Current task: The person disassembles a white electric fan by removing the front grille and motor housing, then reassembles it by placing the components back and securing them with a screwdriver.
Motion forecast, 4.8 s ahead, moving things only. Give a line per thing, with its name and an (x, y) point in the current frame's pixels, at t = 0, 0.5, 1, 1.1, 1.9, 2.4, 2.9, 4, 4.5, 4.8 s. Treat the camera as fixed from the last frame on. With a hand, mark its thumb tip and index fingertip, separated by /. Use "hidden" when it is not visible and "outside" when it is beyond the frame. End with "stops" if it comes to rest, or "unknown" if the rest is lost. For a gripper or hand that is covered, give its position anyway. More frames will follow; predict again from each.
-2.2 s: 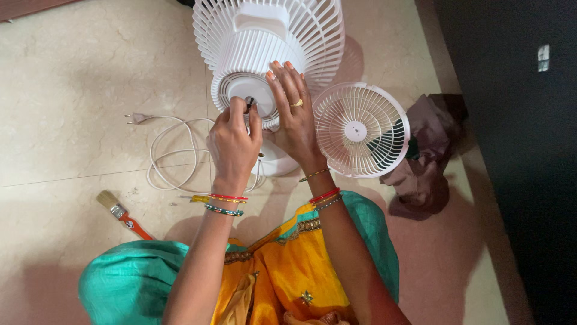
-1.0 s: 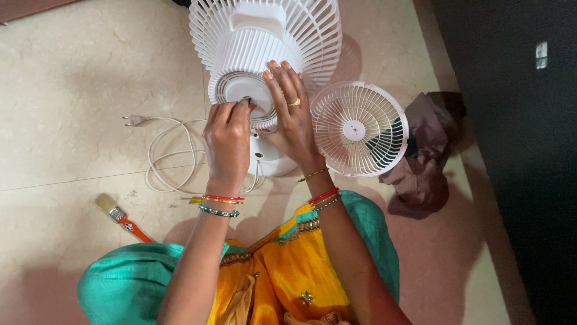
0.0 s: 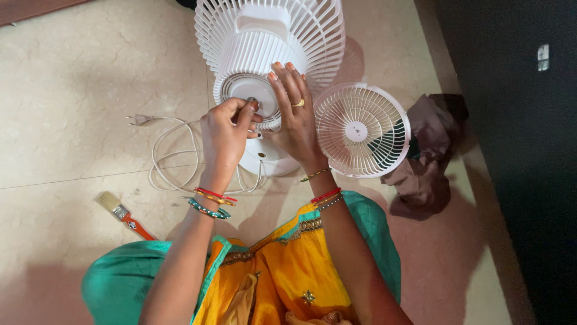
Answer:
white ribbed motor housing cover: (252, 79) (255, 78) (255, 81) (257, 80) (258, 84) (258, 91) (267, 92) (260, 91) stops
yellow-handled screwdriver: (200, 200) (200, 200) (200, 200) (200, 200) (200, 200) (200, 200) hidden (207, 198) (231, 153) (238, 144)
left hand: (255, 104)/(257, 111) (254, 103)/(253, 117) (258, 100)/(258, 118) (259, 102)/(253, 120) (259, 136)/(247, 113) (249, 143)/(237, 116) (223, 196)/(218, 190) (205, 195)/(202, 194) (235, 160)/(228, 140) (241, 150)/(235, 132)
right hand: (257, 120)/(271, 75) (256, 125)/(274, 76) (258, 123)/(270, 75) (257, 126)/(272, 76) (257, 115)/(285, 71) (269, 119)/(257, 67) (271, 118)/(258, 68) (261, 118)/(253, 59) (261, 121)/(250, 59) (263, 123)/(250, 60)

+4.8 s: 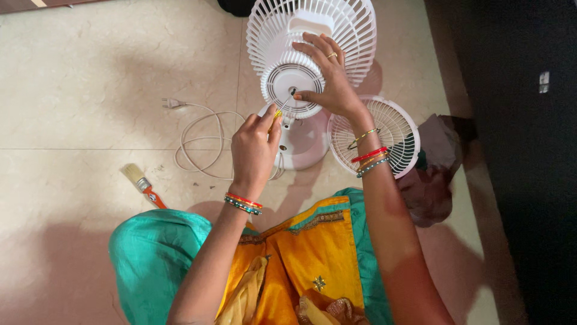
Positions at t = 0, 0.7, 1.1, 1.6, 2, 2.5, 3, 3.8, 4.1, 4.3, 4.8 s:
right hand: (295, 105)/(295, 48) (293, 106)/(296, 50) (299, 72)/(293, 49) (292, 56)/(297, 54) (292, 52)/(299, 33) (283, 69)/(292, 30) (281, 78)/(291, 39) stops

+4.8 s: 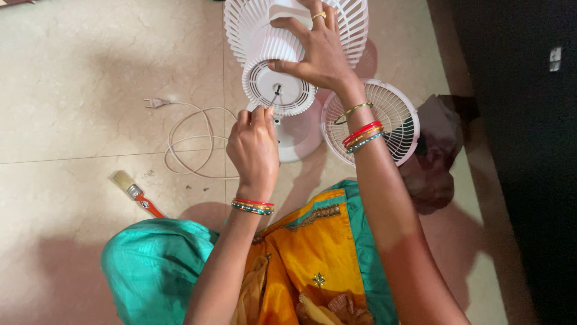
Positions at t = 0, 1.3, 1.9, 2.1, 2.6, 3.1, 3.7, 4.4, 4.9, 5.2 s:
yellow-handled screwdriver: (270, 107) (272, 111) (266, 109) (263, 115) (266, 115) (260, 116) (272, 192) (266, 194) (261, 197) (261, 197)
left hand: (271, 109)/(263, 114) (273, 122)/(262, 104) (269, 109)/(261, 111) (267, 108)/(262, 110) (270, 114)/(263, 111) (263, 115)/(259, 113) (267, 194)/(267, 190) (269, 188)/(258, 178) (282, 96)/(275, 90) (280, 92)/(277, 90)

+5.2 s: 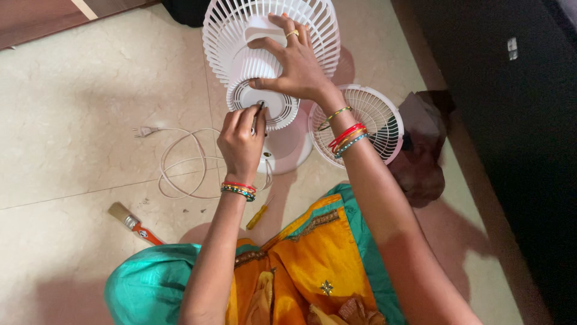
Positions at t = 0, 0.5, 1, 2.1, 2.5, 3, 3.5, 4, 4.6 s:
white ribbed motor housing cover: (265, 88) (261, 85) (260, 88) (253, 96) (220, 119) (226, 127) (235, 118) (250, 111) (259, 108)
left hand: (262, 111)/(258, 109) (262, 111)/(256, 113) (260, 112)/(253, 110) (241, 114)/(237, 114) (205, 145)/(207, 133) (210, 149)/(212, 137) (217, 138)/(216, 132) (242, 124)/(238, 119) (250, 121)/(243, 118)
right hand: (250, 89)/(253, 47) (307, 80)/(313, 60) (300, 90)/(303, 73) (302, 107)/(300, 96) (258, 145)/(271, 125) (257, 137)/(257, 123) (275, 125)/(266, 109) (306, 112)/(279, 111) (306, 123)/(278, 114)

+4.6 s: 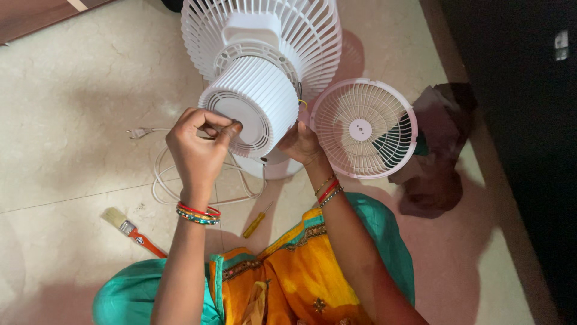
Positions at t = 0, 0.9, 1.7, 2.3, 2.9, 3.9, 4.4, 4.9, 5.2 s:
white ribbed motor housing cover: (250, 107) (255, 106) (237, 110) (251, 102) (243, 91) (249, 92) (247, 92) stops
left hand: (235, 127)/(226, 124) (242, 127)/(213, 80) (231, 139)/(196, 109) (244, 131)/(205, 108) (238, 116)/(198, 97) (246, 117)/(204, 98) (247, 117)/(203, 88) (240, 124)/(202, 93) (240, 122)/(201, 101)
right hand: (303, 124)/(273, 112) (303, 112)/(285, 100) (273, 114)/(292, 90) (274, 109)/(295, 70) (252, 132)/(287, 64) (264, 120)/(297, 84) (266, 120)/(297, 86) (264, 123)/(298, 90) (264, 120)/(300, 91)

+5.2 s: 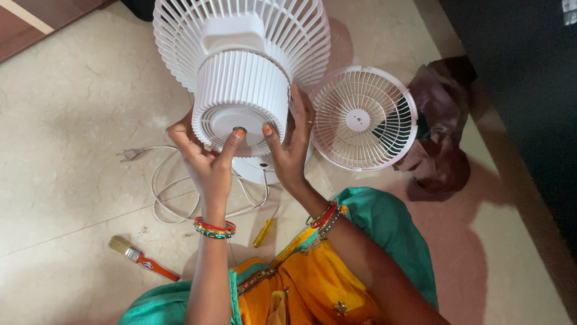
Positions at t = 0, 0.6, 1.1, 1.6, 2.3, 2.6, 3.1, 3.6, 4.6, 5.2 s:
white ribbed motor housing cover: (241, 103) (242, 101) (244, 99) (246, 100) (246, 100) (245, 96) (248, 96) (242, 98) (240, 103) (217, 118)
left hand: (240, 132)/(196, 117) (242, 129)/(191, 99) (242, 125)/(193, 100) (244, 126)/(200, 110) (247, 126)/(200, 112) (247, 123)/(201, 108) (249, 121)/(201, 104) (245, 123)/(197, 114) (232, 134)/(192, 116) (190, 154)/(171, 137)
right hand: (265, 126)/(297, 90) (270, 126)/(294, 99) (269, 124)/(287, 102) (272, 126)/(289, 97) (271, 124)/(305, 93) (269, 123)/(300, 82) (264, 124)/(300, 88) (262, 125)/(294, 88) (268, 125)/(292, 90) (230, 166)/(274, 116)

